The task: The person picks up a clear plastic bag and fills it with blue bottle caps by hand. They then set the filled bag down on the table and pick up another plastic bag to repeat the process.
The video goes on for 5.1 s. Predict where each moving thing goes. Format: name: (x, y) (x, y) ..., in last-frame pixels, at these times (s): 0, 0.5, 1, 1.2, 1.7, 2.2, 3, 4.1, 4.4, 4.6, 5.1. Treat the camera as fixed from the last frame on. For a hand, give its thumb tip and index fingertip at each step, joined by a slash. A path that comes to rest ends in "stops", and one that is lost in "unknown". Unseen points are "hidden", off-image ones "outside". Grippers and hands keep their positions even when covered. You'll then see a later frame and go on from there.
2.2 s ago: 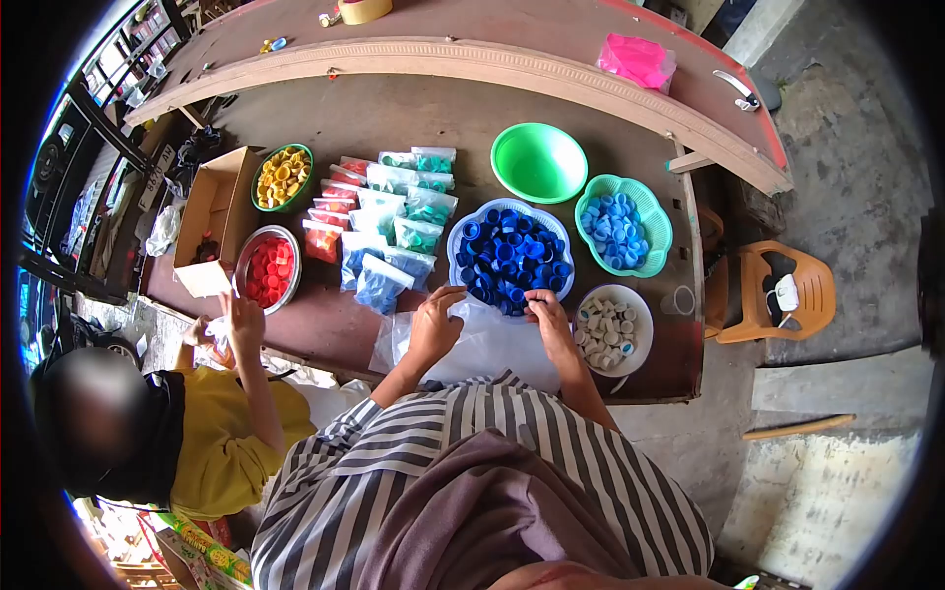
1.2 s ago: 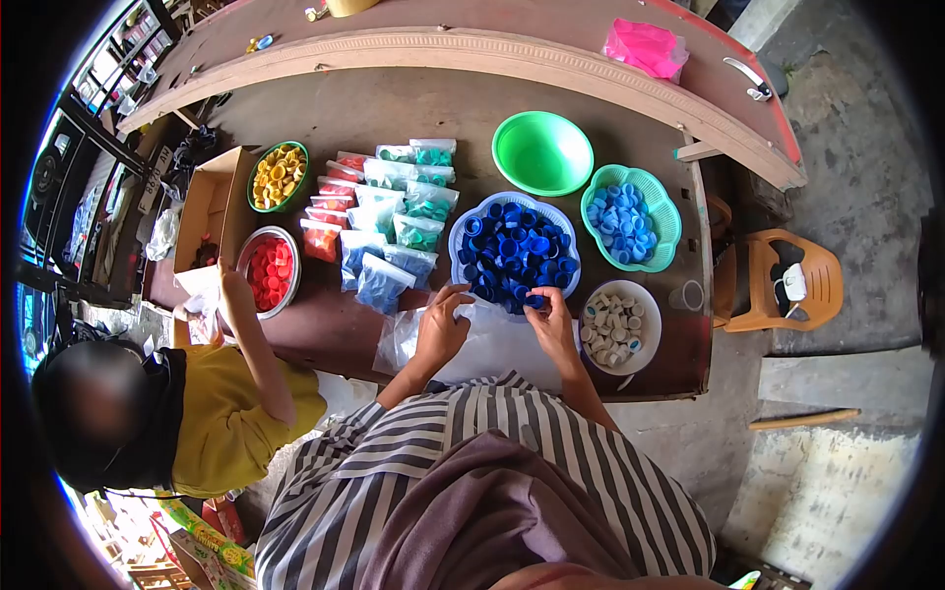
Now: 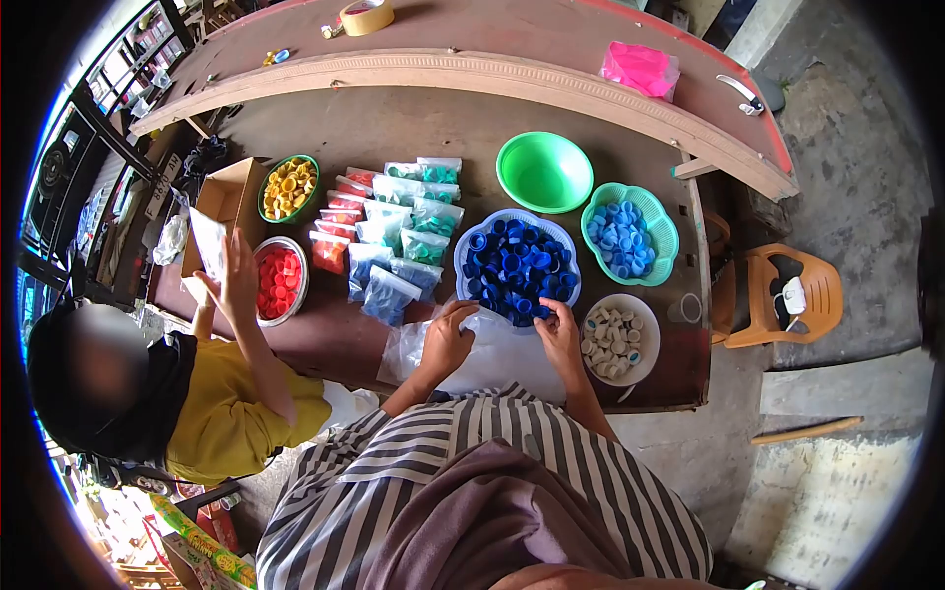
clear plastic bag: (484, 327) (489, 317) (485, 320) (483, 323) (483, 318) (459, 297) (483, 312) (489, 304) (487, 308) (485, 315) (480, 319)
dark blue bottle cap: (543, 311) (541, 299) (548, 279) hidden hidden hidden hidden hidden hidden hidden hidden
dark blue bottle cap: hidden hidden hidden hidden hidden (536, 281) (514, 302) hidden hidden hidden hidden
dark blue bottle cap: hidden hidden hidden hidden hidden hidden hidden (543, 264) (534, 273) (531, 282) (527, 302)
left hand: (464, 330)/(477, 308) (468, 324)/(479, 301) (460, 327)/(472, 302) (461, 331)/(473, 306) (459, 322)/(471, 296) (435, 310)/(446, 278) (463, 324)/(473, 292) (466, 312)/(478, 286) (464, 317)/(476, 290) (463, 322)/(474, 294) (461, 329)/(472, 298)
right hand: (536, 321)/(543, 301) (535, 312)/(547, 287) (545, 282)/(548, 271) (539, 276)/(535, 263) (530, 284)/(530, 270) (525, 287)/(536, 269) (511, 318)/(523, 291) (543, 263)/(544, 259) (543, 276)/(541, 266) (534, 289)/(537, 274) (516, 313)/(527, 294)

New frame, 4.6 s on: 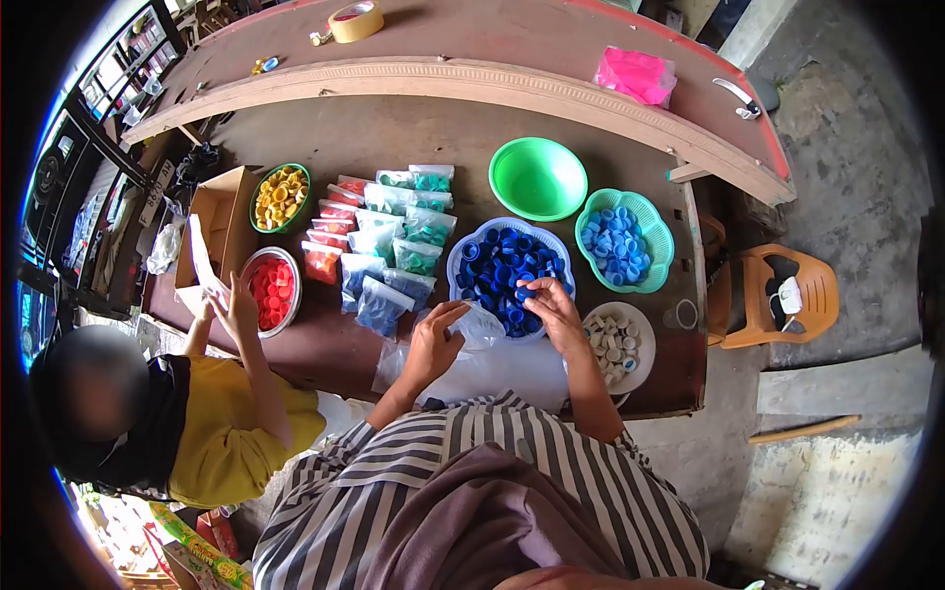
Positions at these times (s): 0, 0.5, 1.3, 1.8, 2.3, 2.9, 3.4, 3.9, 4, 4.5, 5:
clear plastic bag: (478, 327) (474, 332) (432, 326) (445, 314) (435, 328) (473, 325) (475, 327) (478, 325) stops
dark blue bottle cap: (524, 294) (520, 318) hidden hidden hidden hidden hidden hidden hidden hidden hidden
dark blue bottle cap: hidden hidden hidden hidden hidden (525, 283) (488, 297) hidden hidden hidden hidden
dark blue bottle cap: hidden hidden hidden hidden hidden hidden hidden (507, 248) (510, 254) (481, 311) hidden
left hand: (456, 335)/(467, 307) (454, 343)/(465, 311) (380, 323)/(380, 296) (377, 323)/(378, 303) (413, 331)/(431, 306) (453, 329)/(466, 303) (457, 334)/(470, 306) (459, 331)/(472, 305) (458, 328)/(471, 302) (463, 324)/(473, 295) (457, 331)/(470, 301)
right hand: (528, 300)/(530, 285) (509, 329)/(520, 311) (499, 294)/(462, 305) (505, 303)/(497, 293) (519, 274)/(518, 265) (527, 277)/(522, 278) (497, 312)/(491, 305) (511, 253)/(511, 242) (511, 255)/(511, 246) (491, 321)/(485, 305) (509, 259)/(510, 251)

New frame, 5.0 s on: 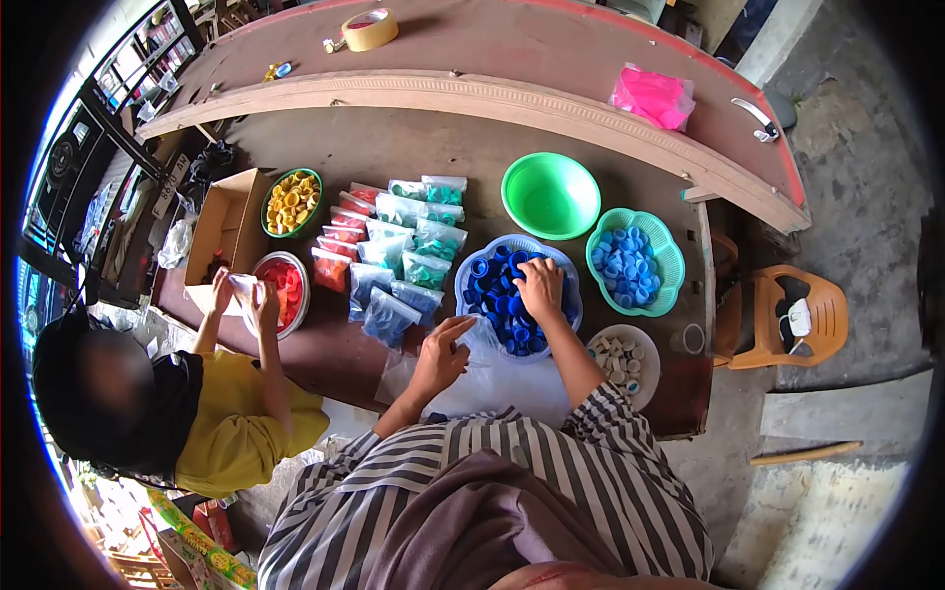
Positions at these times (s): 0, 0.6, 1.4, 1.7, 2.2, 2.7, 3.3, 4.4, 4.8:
clear plastic bag: (481, 339) (486, 335) (481, 341) (483, 338) (487, 337) (468, 327) (461, 344) (461, 345) (408, 348)
dark blue bottle cap: (517, 273) (517, 293) hidden hidden hidden hidden hidden hidden hidden
dark blue bottle cap: hidden hidden hidden (530, 268) (536, 307) (544, 331) (535, 342) (525, 337) (547, 349)
left hand: (461, 350)/(475, 320) (467, 343)/(481, 313) (456, 351)/(471, 322) (462, 351)/(477, 322) (464, 345)/(477, 316) (445, 334)/(458, 298) (425, 385)/(428, 376) (421, 375)/(425, 367) (391, 349)/(394, 321)
right hand: (518, 277)/(519, 269) (517, 302)/(528, 289) (542, 281)/(540, 274) (525, 273)/(531, 271) (545, 304)/(539, 297) (552, 328)/(545, 320) (541, 336)/(536, 328) (528, 336)/(525, 321) (548, 347)/(548, 334)

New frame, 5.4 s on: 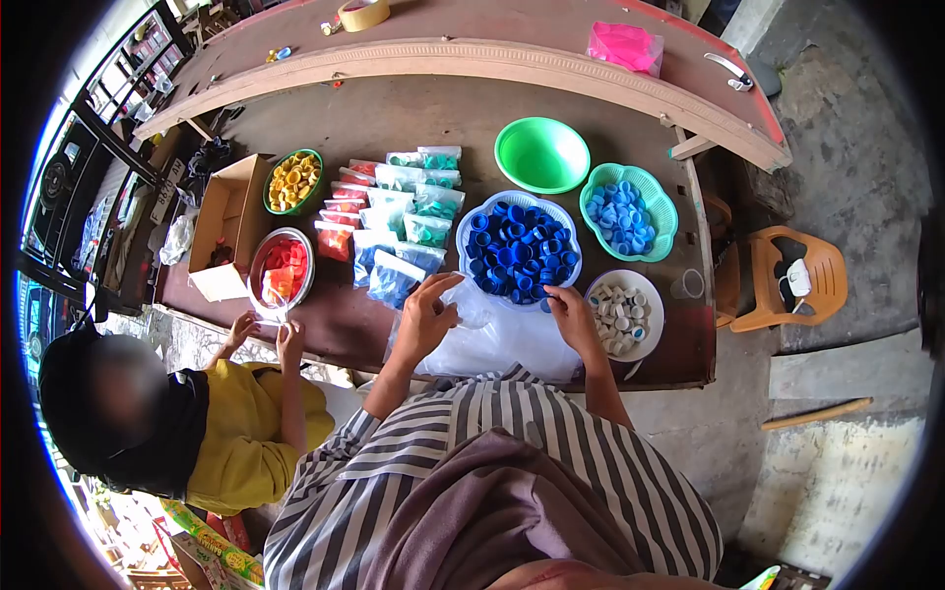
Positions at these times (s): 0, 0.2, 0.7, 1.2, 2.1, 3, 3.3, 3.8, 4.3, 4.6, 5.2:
clear plastic bag: (468, 304) (467, 307) (476, 302) (479, 295) (448, 283) (468, 278) (469, 275) (462, 287) (464, 284) (474, 283) (485, 276)
dark blue bottle cap: (546, 304) (547, 304) (539, 286) (500, 277) hidden hidden hidden hidden hidden hidden hidden
dark blue bottle cap: hidden hidden hidden hidden hidden hidden hidden (522, 240) (519, 248) (477, 268) hidden
left hand: (452, 310)/(461, 278) (451, 313)/(459, 283) (461, 306)/(472, 276) (460, 296)/(476, 269) (427, 284)/(446, 258) (448, 277)/(465, 264) (451, 272)/(468, 261) (442, 283)/(460, 268) (449, 285)/(462, 262) (459, 283)/(472, 257) (436, 266)/(432, 248)
right hand: (550, 301)/(547, 288) (549, 301)/(548, 288) (538, 289)/(536, 277) (511, 287)/(512, 270) (531, 285)/(529, 276) (527, 247)/(533, 244) (537, 234)/(542, 233) (518, 242)/(521, 240) (530, 247)/(526, 246) (487, 280)/(487, 271) (503, 264)/(502, 258)

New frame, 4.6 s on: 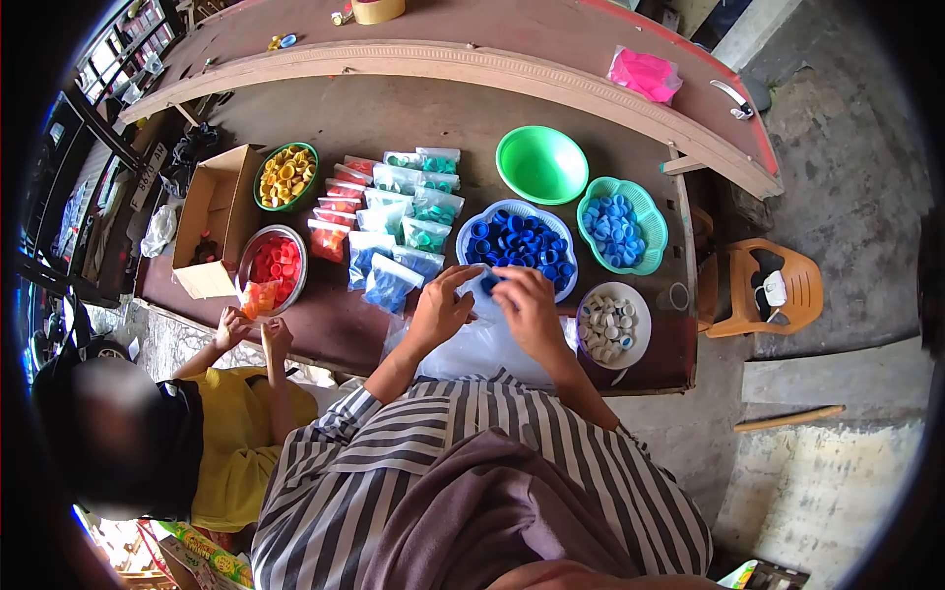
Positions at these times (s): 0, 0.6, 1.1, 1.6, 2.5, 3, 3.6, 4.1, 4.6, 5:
clear plastic bag: (484, 296) (500, 293) (528, 264) (533, 268) (516, 292) (508, 299) (501, 303) (497, 301) (485, 311) (492, 297)
left hand: (470, 296)/(483, 271) (443, 276)/(437, 257) (461, 291)/(466, 288) (486, 290)/(501, 291) (462, 301)/(469, 296) (454, 295)/(460, 298) (453, 302)/(449, 301) (556, 372)/(625, 380) (514, 501)/(645, 563) (496, 479)/(627, 558)
right hand: (500, 295)/(500, 287) (519, 282)/(517, 276) (578, 251)/(568, 244) (577, 265)/(567, 256) (580, 295)/(576, 283) (570, 298)/(564, 289) (560, 302)/(554, 297) (546, 309)/(540, 299) (488, 305)/(479, 298) (523, 300)/(517, 293)

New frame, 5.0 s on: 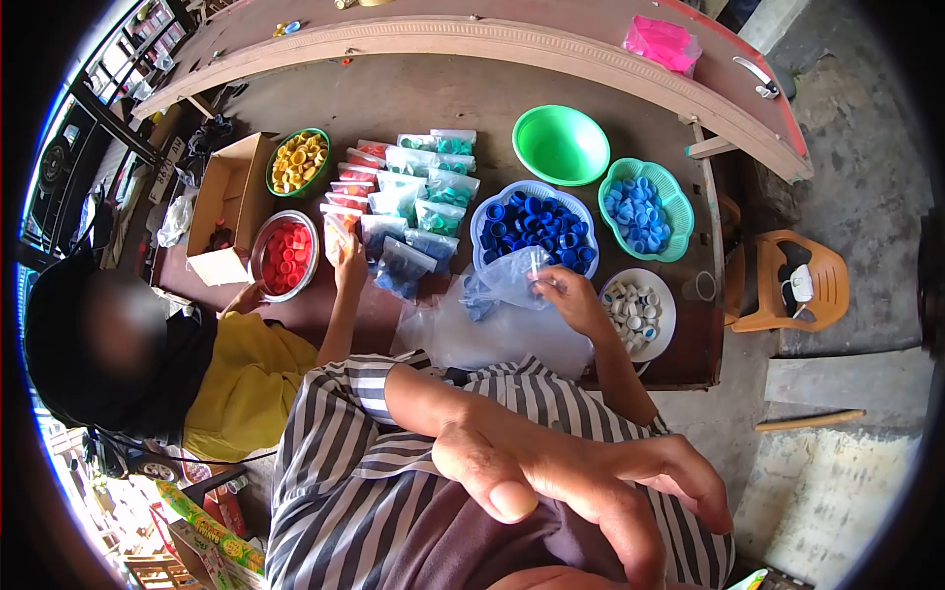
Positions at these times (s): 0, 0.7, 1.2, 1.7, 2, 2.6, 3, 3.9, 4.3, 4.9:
clear plastic bag: (505, 282) (504, 261) (499, 261) (479, 239) (479, 240) (494, 254) (497, 258) (480, 262) (482, 260) (497, 246)
dark blue bottle cap: hidden hidden hidden (554, 220) (553, 222) (570, 240) (578, 242) (573, 257) (549, 266) hidden
left hand: (453, 496)/outside (519, 272)/(507, 239) (459, 263)/(472, 254) (447, 247)/(466, 214) (441, 244)/(462, 209) (471, 255)/(488, 221) (478, 257)/(492, 220) (454, 269)/(470, 229) (455, 270)/(470, 233) (466, 259)/(482, 224)
right hand: (538, 285)/(532, 277) (513, 301)/(512, 276) (540, 276)/(535, 254) (555, 229)/(554, 224) (559, 224)/(557, 223) (568, 246)/(571, 228) (568, 250)/(577, 229) (569, 257)/(571, 245) (545, 275)/(551, 250) (547, 244)/(543, 228)

